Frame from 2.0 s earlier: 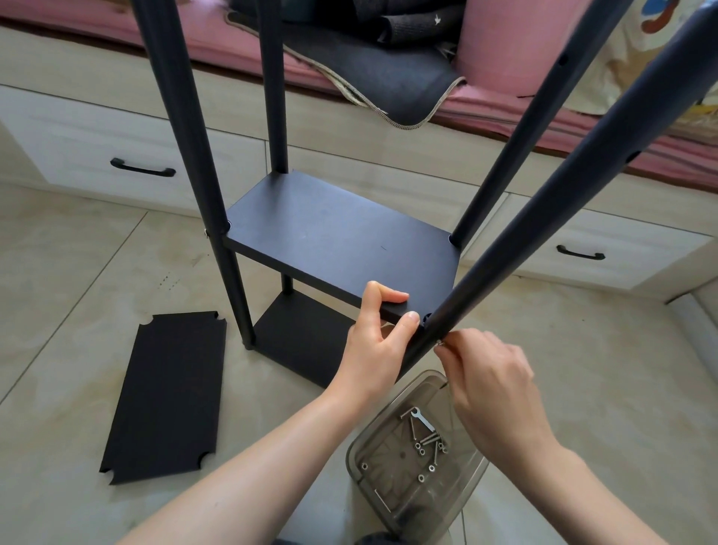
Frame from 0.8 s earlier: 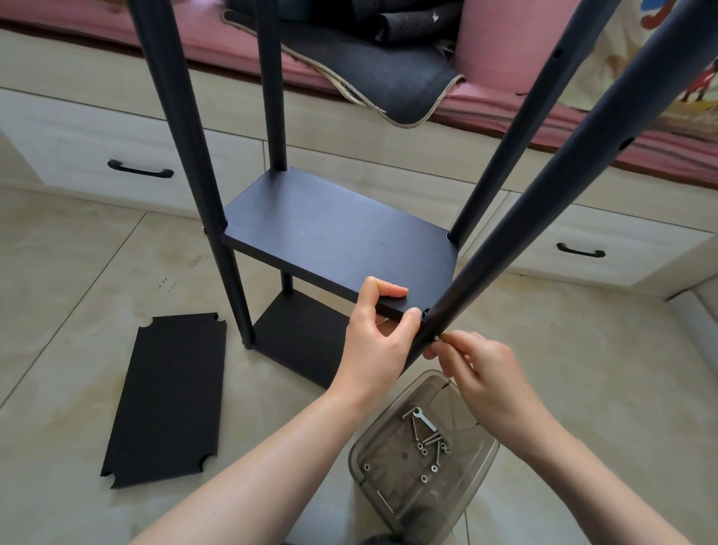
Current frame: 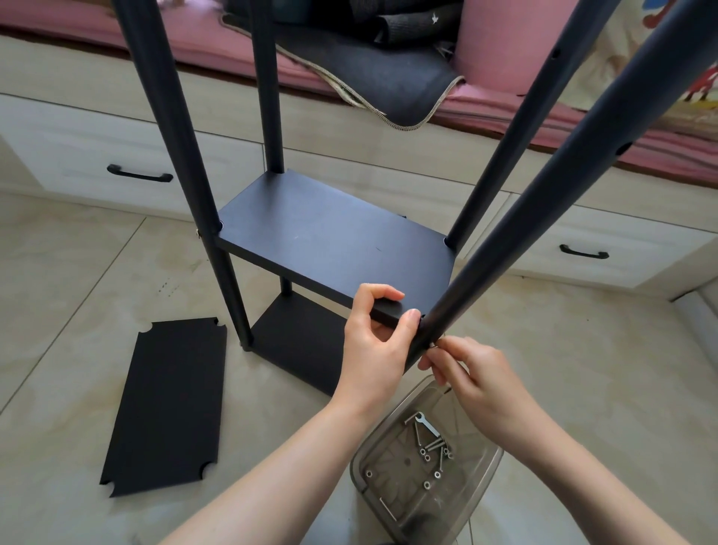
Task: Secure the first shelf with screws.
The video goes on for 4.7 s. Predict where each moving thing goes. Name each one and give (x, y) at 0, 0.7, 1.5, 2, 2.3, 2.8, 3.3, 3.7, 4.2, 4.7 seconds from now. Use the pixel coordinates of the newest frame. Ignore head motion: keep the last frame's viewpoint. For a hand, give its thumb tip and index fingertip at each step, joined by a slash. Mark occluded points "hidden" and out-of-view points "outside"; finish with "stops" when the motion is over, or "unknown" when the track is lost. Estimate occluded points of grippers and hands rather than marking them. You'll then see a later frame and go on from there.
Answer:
silver screw: (433, 344) (432, 341) (431, 335) (429, 330) (427, 330) (428, 340) (428, 344) (426, 343) (419, 349) (418, 349)
left hand: (415, 307)/(403, 296) (410, 311)/(401, 297) (410, 308)/(404, 292) (410, 295)/(403, 276) (406, 296)/(396, 273) (407, 300)/(395, 276) (405, 305)/(393, 282) (409, 308)/(402, 288) (407, 306)/(397, 283) (404, 303)/(394, 277)
right hand: (432, 349)/(425, 374) (433, 344)/(425, 367) (432, 337)/(431, 370) (430, 334)/(428, 360) (428, 333)/(436, 363) (432, 342)/(430, 361) (431, 346)/(426, 363) (421, 349)/(430, 350) (419, 347)/(424, 316) (418, 345)/(420, 316)

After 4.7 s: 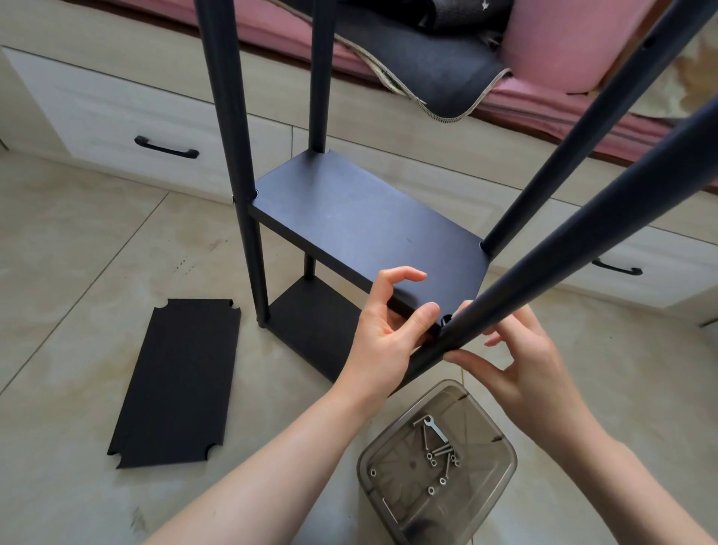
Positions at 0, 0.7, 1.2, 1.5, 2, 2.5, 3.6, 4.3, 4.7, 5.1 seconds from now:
black metal shelf rack: (370, 231) (369, 232) (370, 228) (369, 227) (359, 229) (350, 231) (361, 198) (371, 187) (362, 181) (339, 177)
small silver nut: (372, 472) (372, 472) (372, 472) (372, 472) (372, 472) (372, 472) (372, 472) (385, 432) (395, 398) (410, 348)
left hand: (435, 305)/(428, 277) (437, 310)/(431, 289) (431, 303)/(427, 276) (431, 312)/(423, 268) (439, 353)/(426, 318) (386, 365)/(385, 320) (338, 265)/(317, 211) (358, 237)/(350, 196) (354, 228)/(340, 186) (319, 219)/(312, 178)
right hand: (447, 352)/(450, 321) (446, 353)/(449, 318) (435, 345)/(442, 319) (438, 343)/(445, 319) (417, 348)/(423, 323) (386, 340)/(381, 326) (438, 426)/(442, 432) (382, 470)/(377, 465) (394, 461)/(388, 463) (408, 357)/(406, 352)

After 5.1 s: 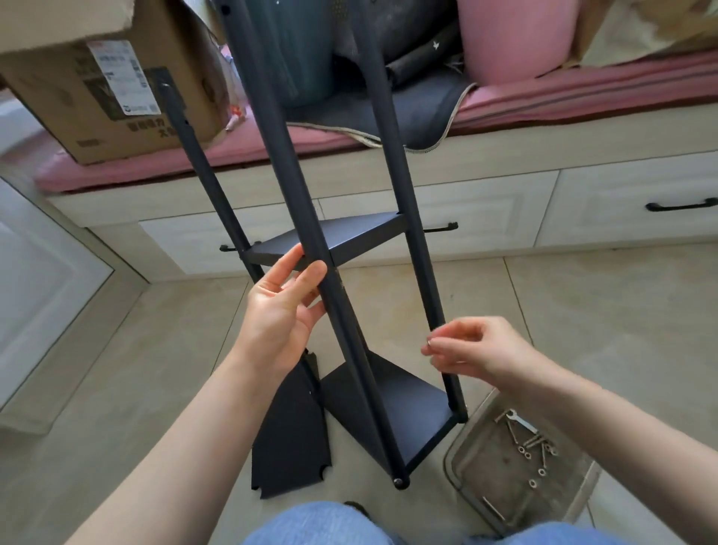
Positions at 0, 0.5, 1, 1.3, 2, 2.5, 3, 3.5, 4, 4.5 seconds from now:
black metal shelf rack: (331, 238) (289, 243) (258, 243) (244, 258) (271, 311) stops
small silver nut: (427, 342) (308, 282) (242, 265) hidden hidden hidden hidden hidden hidden hidden
left hand: (322, 270)/(318, 243) (249, 263)/(257, 252) (209, 261)/(221, 262) (202, 273)/(217, 280) (235, 331)/(251, 333) stops
right hand: (428, 348)/(428, 345) (310, 281)/(310, 280) (246, 265)/(242, 262) (226, 285)/(220, 280) (254, 340)/(253, 338) (254, 336)/(251, 334) (254, 334)/(250, 333) (253, 340)/(249, 338) (251, 335)/(248, 347) (252, 334)/(248, 343)

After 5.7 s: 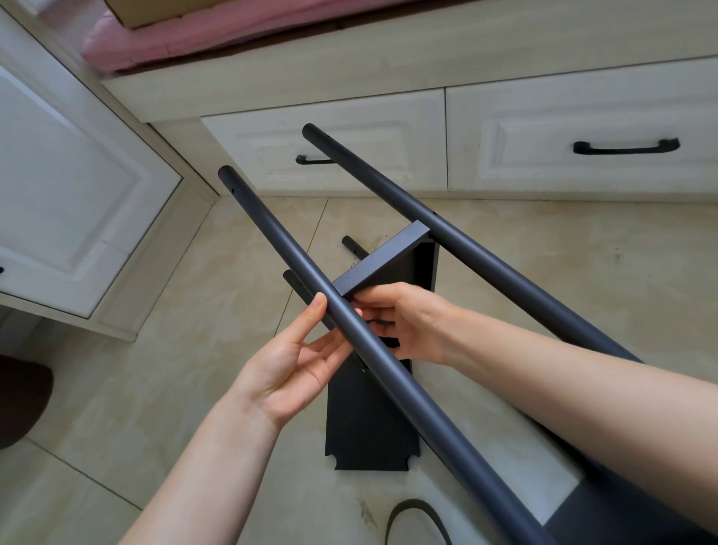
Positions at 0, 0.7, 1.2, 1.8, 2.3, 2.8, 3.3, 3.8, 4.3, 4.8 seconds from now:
black metal shelf rack: (388, 269) (388, 269) (388, 268) (388, 266) (388, 268) (388, 268) (379, 289) (384, 288) (340, 155) (428, 19)
left hand: (332, 298)/(352, 298) (332, 299)/(350, 296) (332, 298)/(352, 298) (331, 298)/(350, 297) (333, 299)/(351, 299) (333, 299)/(350, 299) (335, 299)/(346, 295) (333, 295)/(346, 299) (234, 182)/(263, 181) (276, 117)/(281, 75)
right hand: (352, 302)/(347, 308) (352, 301)/(348, 306) (349, 301)/(350, 311) (362, 290)/(349, 309) (348, 299)/(349, 309) (346, 301)/(345, 307) (397, 246)/(395, 254) (429, 230)/(433, 239) (443, 67)/(435, 83) outside

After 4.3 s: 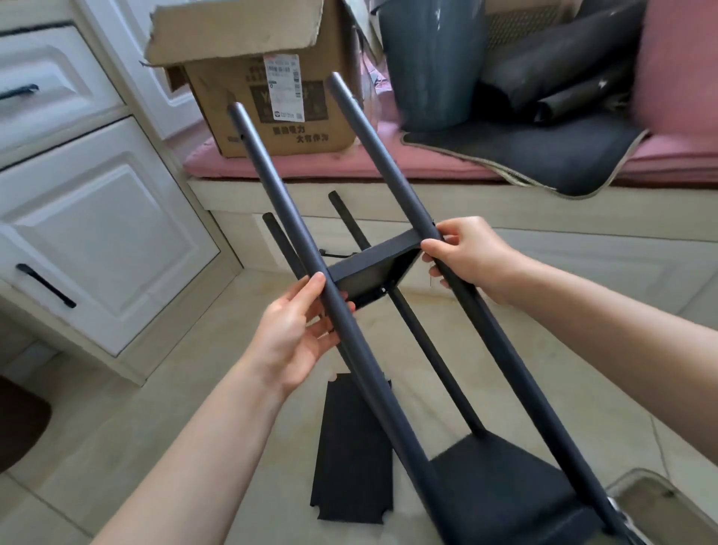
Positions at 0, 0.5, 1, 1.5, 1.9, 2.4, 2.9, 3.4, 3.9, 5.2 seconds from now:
black metal shelf rack: (374, 270) (418, 239) (469, 249) (520, 296) (509, 307) (492, 319) (494, 332) (501, 326) (517, 317) (555, 330)
left hand: (325, 276)/(334, 277) (367, 265)/(366, 247) (410, 292)/(408, 256) (443, 346)/(449, 312) (424, 356)/(432, 323) (422, 368)/(399, 331) (515, 424)/(509, 360) (552, 436)/(517, 372) (579, 428)/(547, 377) (632, 443)/(603, 394)
right hand: (425, 238)/(422, 242) (483, 222)/(483, 214) (537, 286)/(552, 257) (574, 388)/(606, 362) (551, 412)/(569, 394) (542, 405)/(549, 389) (566, 357)/(568, 328) (586, 366)/(582, 333) (660, 377)/(658, 356) (592, 514)/(588, 525)

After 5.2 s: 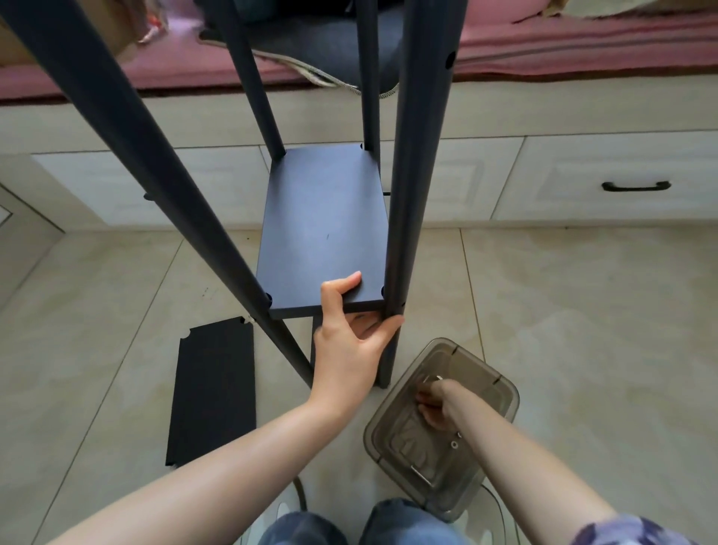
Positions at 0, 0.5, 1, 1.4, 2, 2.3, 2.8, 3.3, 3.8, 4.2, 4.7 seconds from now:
black metal shelf rack: (325, 230) (319, 230) (308, 227) stops
silver screw: hidden (429, 345) (401, 319) (403, 318) (399, 312) (399, 311) (396, 316) (398, 314) (394, 315) (402, 311) (396, 314)
left hand: (400, 323)/(368, 284) (397, 319)/(363, 282) (369, 302)/(355, 276) stops
right hand: (423, 390)/(418, 399) (427, 363)/(423, 368) (407, 335)/(407, 342) (410, 327)/(410, 337) (398, 315)/(405, 323) (401, 312)/(402, 321) (395, 324)/(401, 326) (409, 316)/(400, 322) (393, 326)/(398, 316) (399, 320)/(403, 318) (395, 319)/(399, 322)

